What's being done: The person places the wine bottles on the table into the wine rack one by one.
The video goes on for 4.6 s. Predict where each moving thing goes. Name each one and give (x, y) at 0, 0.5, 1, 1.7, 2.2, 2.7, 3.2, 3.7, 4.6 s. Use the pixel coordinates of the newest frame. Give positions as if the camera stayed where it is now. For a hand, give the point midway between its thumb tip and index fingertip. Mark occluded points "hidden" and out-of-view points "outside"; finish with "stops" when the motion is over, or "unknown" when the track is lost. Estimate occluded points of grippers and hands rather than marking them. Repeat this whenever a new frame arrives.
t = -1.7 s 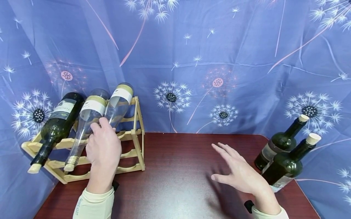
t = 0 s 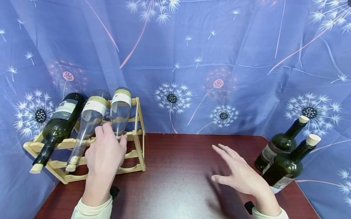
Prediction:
left hand: (118, 131) (121, 122) (147, 124) (172, 147) (176, 158) (176, 164) (178, 169) stops

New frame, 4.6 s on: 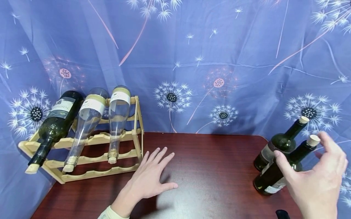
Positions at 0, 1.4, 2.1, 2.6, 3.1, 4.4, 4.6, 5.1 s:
dark green corked wine bottle: (279, 168) (283, 167) (277, 162) (267, 154) (255, 151) (218, 159) (214, 161) (206, 167)
right hand: (300, 144) (283, 163) (282, 158) (270, 153) (258, 149) (216, 158) (212, 160) (204, 165)

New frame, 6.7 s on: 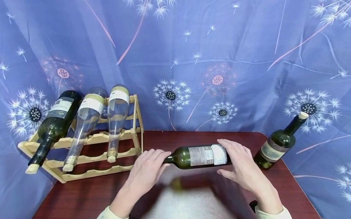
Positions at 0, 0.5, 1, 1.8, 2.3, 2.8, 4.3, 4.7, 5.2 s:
dark green corked wine bottle: (192, 156) (191, 159) (189, 160) (187, 163) (188, 167) (193, 175) (187, 166) (176, 165) (160, 169)
left hand: (171, 158) (172, 161) (170, 163) (171, 158) (171, 159) (175, 166) (167, 167) (156, 171) (140, 179)
right hand: (220, 156) (213, 159) (211, 159) (209, 166) (209, 174) (214, 175) (215, 161) (216, 158) (217, 156)

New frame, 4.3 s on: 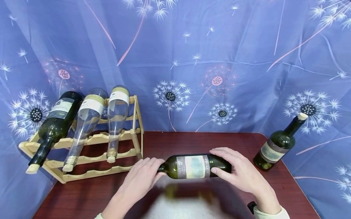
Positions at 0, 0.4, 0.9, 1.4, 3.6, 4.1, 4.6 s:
dark green corked wine bottle: (186, 167) (175, 166) (160, 169) (144, 171) hidden (105, 166) (119, 153)
left hand: (166, 168) (156, 171) (140, 180) (122, 187) unknown
right hand: (214, 161) (215, 158) (216, 157) stops

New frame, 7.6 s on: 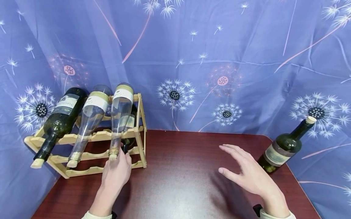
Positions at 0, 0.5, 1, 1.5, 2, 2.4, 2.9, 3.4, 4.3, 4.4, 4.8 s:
left hand: (126, 150) (126, 151) (126, 156) (134, 162) (157, 166) (170, 162) (176, 166) unknown
right hand: (222, 159) (228, 154) (248, 145) (255, 143) (276, 137) (289, 140) (296, 144) (286, 148) (283, 151) (283, 151) (280, 150)

